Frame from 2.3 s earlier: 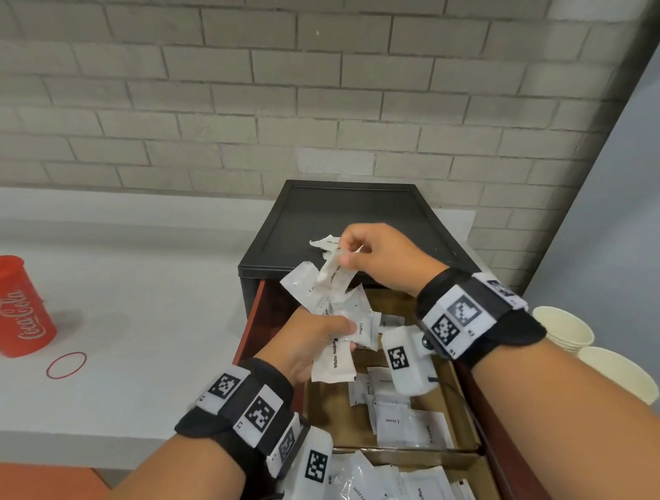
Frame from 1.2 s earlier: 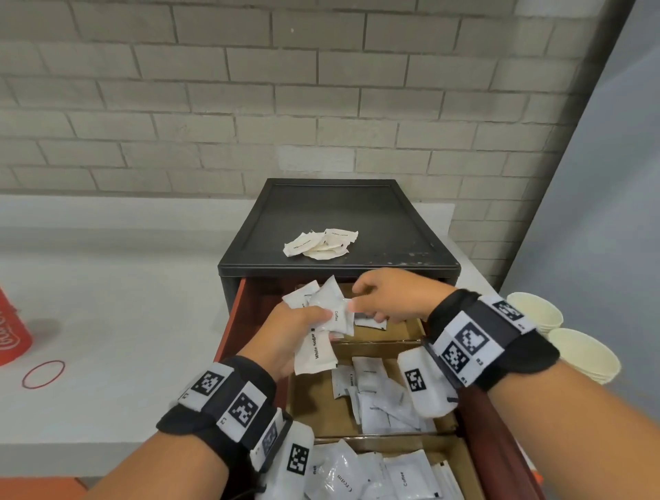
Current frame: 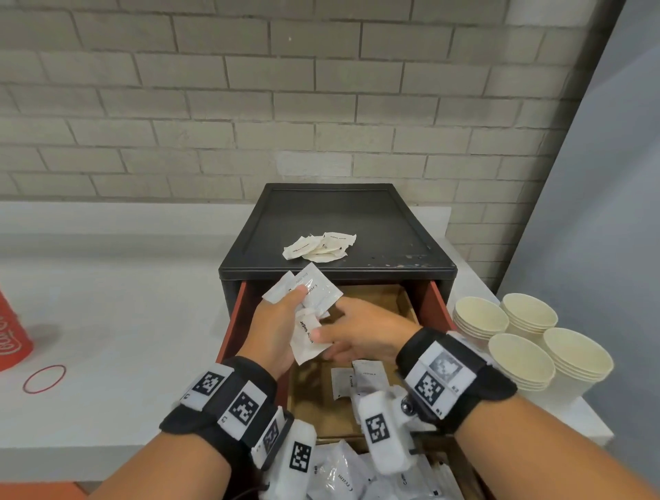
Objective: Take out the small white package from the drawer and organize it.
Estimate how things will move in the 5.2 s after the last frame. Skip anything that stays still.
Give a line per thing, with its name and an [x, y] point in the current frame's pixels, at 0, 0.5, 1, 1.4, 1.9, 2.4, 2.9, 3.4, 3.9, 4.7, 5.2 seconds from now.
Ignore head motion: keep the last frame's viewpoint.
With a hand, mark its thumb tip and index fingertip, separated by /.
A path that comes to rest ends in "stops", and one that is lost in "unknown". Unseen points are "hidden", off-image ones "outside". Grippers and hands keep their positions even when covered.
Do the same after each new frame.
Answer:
bunch of small white packets: [306, 299] [296, 288] [294, 302] [310, 307] [322, 309] [323, 315] [310, 305] [321, 306] hidden hidden hidden
white sugar packet: [306, 337] [333, 231] [337, 241] hidden hidden hidden hidden hidden hidden hidden hidden
small white packet: hidden [306, 286] [341, 296] [355, 331] hidden hidden hidden hidden hidden hidden hidden
small white packet: hidden hidden hidden hidden hidden [329, 321] [334, 243] [339, 242] hidden hidden hidden
left hand: [305, 289]/[306, 282] [295, 285]/[286, 280] [282, 277]/[298, 279] [305, 290]/[312, 289] [305, 277]/[335, 289] [325, 319]/[322, 290] [305, 301]/[303, 275] [316, 304]/[316, 292] [301, 311]/[301, 310] [315, 337]/[321, 341] [306, 360]/[312, 355]
right hand: [307, 336]/[304, 318] [347, 240]/[345, 220] [359, 293]/[336, 285] [330, 304]/[326, 293] [322, 299]/[323, 295] [337, 300]/[346, 291] [342, 241]/[338, 235] [331, 297]/[328, 279] [365, 298]/[361, 301] [326, 324]/[320, 325] [320, 341]/[325, 325]

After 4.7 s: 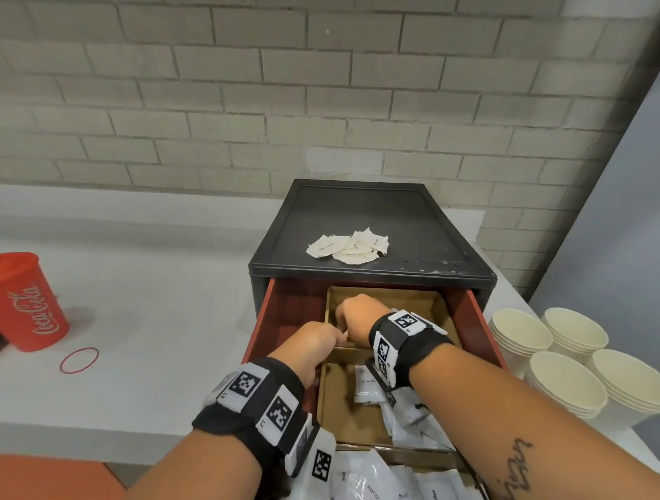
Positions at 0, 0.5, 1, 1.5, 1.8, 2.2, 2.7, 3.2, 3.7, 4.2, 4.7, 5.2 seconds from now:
bunch of small white packets: hidden hidden hidden hidden hidden outside outside outside [384, 434] [348, 311] [328, 305] [326, 305]
small white packet: [347, 333] [346, 336] [352, 336] [355, 243] [375, 246] hidden hidden hidden hidden hidden hidden hidden
small white packet: hidden hidden hidden hidden hidden hidden hidden hidden hidden [364, 339] [370, 333] [402, 307]
left hand: [342, 340]/[347, 344] [331, 362]/[336, 357] [321, 357]/[325, 361] [341, 356]/[335, 351] [352, 348]/[340, 329] outside/[424, 468] outside/[406, 491] outside [402, 451]/[416, 413] [370, 307]/[372, 298] [347, 304]/[327, 287] [342, 304]/[315, 289]
right hand: [352, 326]/[345, 326] [344, 343]/[349, 326] [361, 329]/[354, 333] [358, 228]/[359, 218] [406, 249]/[402, 242] [483, 375]/[468, 342] [471, 391]/[453, 348] [467, 394]/[451, 350] [467, 389]/[452, 346] [358, 340]/[353, 324] [373, 334]/[361, 318] [415, 302]/[409, 283]

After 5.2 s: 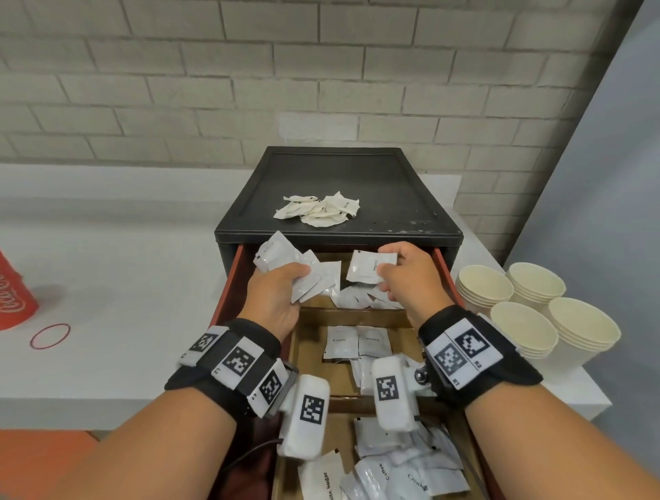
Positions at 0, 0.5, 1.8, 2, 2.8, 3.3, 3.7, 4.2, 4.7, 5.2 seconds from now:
bunch of small white packets: [296, 268] [303, 270] [293, 271] [295, 271] [302, 273] [313, 278] [312, 285] [314, 296] [320, 293] hidden
small white packet: hidden hidden hidden [307, 285] [334, 284] [382, 344] hidden hidden hidden hidden
small white packet: hidden hidden hidden hidden hidden [330, 283] [360, 283] hidden hidden hidden
small white packet: hidden hidden hidden hidden hidden hidden hidden [356, 276] [350, 368] [350, 368]
left hand: [311, 267]/[286, 254] [324, 274]/[299, 256] [316, 268]/[297, 263] [313, 265]/[295, 264] [312, 260]/[309, 261] [333, 275]/[329, 268] [312, 263]/[322, 269] [324, 279]/[328, 280] [317, 281]/[312, 282] [337, 291]/[337, 288]
right hand: [383, 261]/[377, 244] [340, 279]/[336, 259] [360, 275]/[350, 256] [372, 276]/[358, 261] [343, 285]/[333, 268] [336, 282]/[332, 269] [380, 278]/[363, 266] [375, 276]/[365, 254] [371, 284]/[359, 284] [382, 269]/[376, 278]

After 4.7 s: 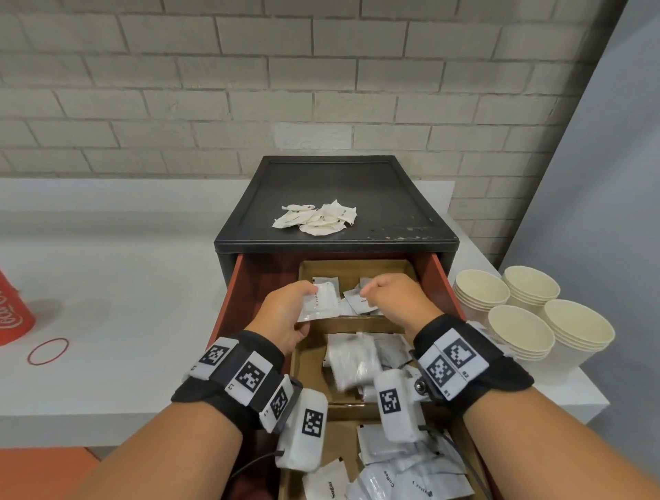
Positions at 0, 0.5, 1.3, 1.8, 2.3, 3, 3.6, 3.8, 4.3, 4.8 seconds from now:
bunch of small white packets: [408, 467] [408, 467] [408, 467] [421, 495] [407, 476] [313, 281] [317, 289] [307, 288] [301, 288] [309, 289]
small white packet: hidden hidden hidden hidden hidden hidden [348, 270] [368, 268] [361, 284] hidden
small white packet: hidden hidden hidden hidden hidden hidden hidden hidden [320, 301] [338, 297]
left hand: [316, 290]/[312, 290] [336, 298]/[337, 296] outside/[459, 450] outside outside [338, 299]/[346, 278] [334, 298]/[339, 271] [324, 289]/[317, 260] [319, 287]/[303, 259] [328, 288]/[318, 259]
right hand: [370, 291]/[358, 291] [381, 276]/[375, 285] [445, 347]/[443, 306] [453, 342]/[446, 293] [451, 344]/[445, 296] [417, 249]/[411, 238] [340, 268]/[342, 259] [360, 267]/[362, 242] [381, 268]/[368, 260] [343, 293]/[336, 275]

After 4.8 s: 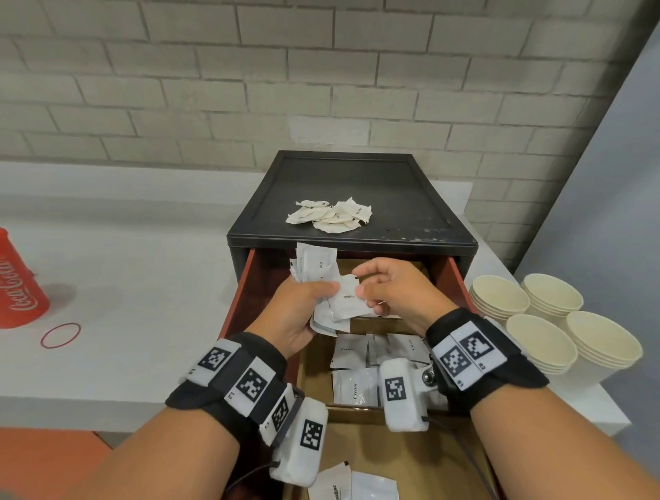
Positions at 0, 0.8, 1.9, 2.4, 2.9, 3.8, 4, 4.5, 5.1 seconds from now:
bunch of small white packets: [320, 287] [315, 284] [324, 282] [315, 269] [314, 283] [316, 291] [326, 294] [320, 297] hidden
small white packet: [351, 297] [359, 287] hidden hidden hidden hidden hidden hidden hidden
small white packet: hidden [324, 304] [336, 296] [371, 297] [364, 347] stops
small white packet: hidden hidden hidden [317, 256] [372, 279] hidden hidden hidden hidden
left hand: [340, 288]/[331, 257] [330, 271]/[323, 262] [341, 278]/[340, 271] [321, 266]/[325, 267] [327, 272]/[329, 274] [318, 277]/[323, 278] [330, 282]/[332, 279] [322, 285]/[326, 285] [336, 291]/[337, 285]
right hand: [355, 294]/[350, 274] [369, 282]/[362, 266] [334, 295]/[332, 278] [373, 282]/[359, 282] [392, 271]/[375, 263] [382, 273]/[379, 259] [355, 278]/[357, 263] [380, 273]/[386, 257] [386, 273]/[382, 268]

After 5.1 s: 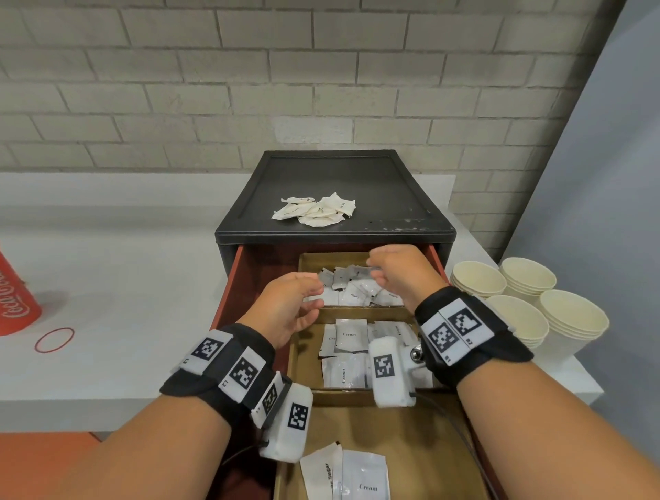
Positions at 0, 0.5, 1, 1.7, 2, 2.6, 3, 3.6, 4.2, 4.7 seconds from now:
white cream packet: [364, 476] [364, 476] [371, 476] [365, 393] [334, 384] [370, 373] [369, 332] [337, 241] [307, 247] [320, 258]
white sugar packet: [322, 473] [322, 473] [328, 450] [336, 419] [306, 410] [347, 404] [361, 374] [351, 279] [323, 211] [338, 204]
shallow cardboard tray: [376, 454] [376, 454] [376, 454] [376, 454] [331, 447] [371, 430] stops
shallow cardboard tray: [364, 349] [364, 349] [364, 349] [364, 349] [338, 345] [361, 333] stops
small white packet: hidden hidden hidden hidden hidden hidden hidden hidden [294, 237] [363, 238]
left hand: [322, 282]/[323, 276] outside/[369, 434] outside/[382, 476] [364, 405]/[371, 375] [325, 382]/[326, 383] [369, 385]/[358, 375] [376, 359]/[373, 345] [341, 261]/[343, 240] [299, 250]/[306, 246] [306, 262]/[316, 259]
right hand: [370, 262]/[367, 259] [456, 271]/[433, 260] [459, 323]/[448, 303] [456, 320]/[445, 297] [456, 320]/[448, 295] [455, 319]/[447, 302] [453, 318]/[443, 293] [369, 282]/[361, 233] [328, 216]/[330, 206] [378, 241]/[371, 228]

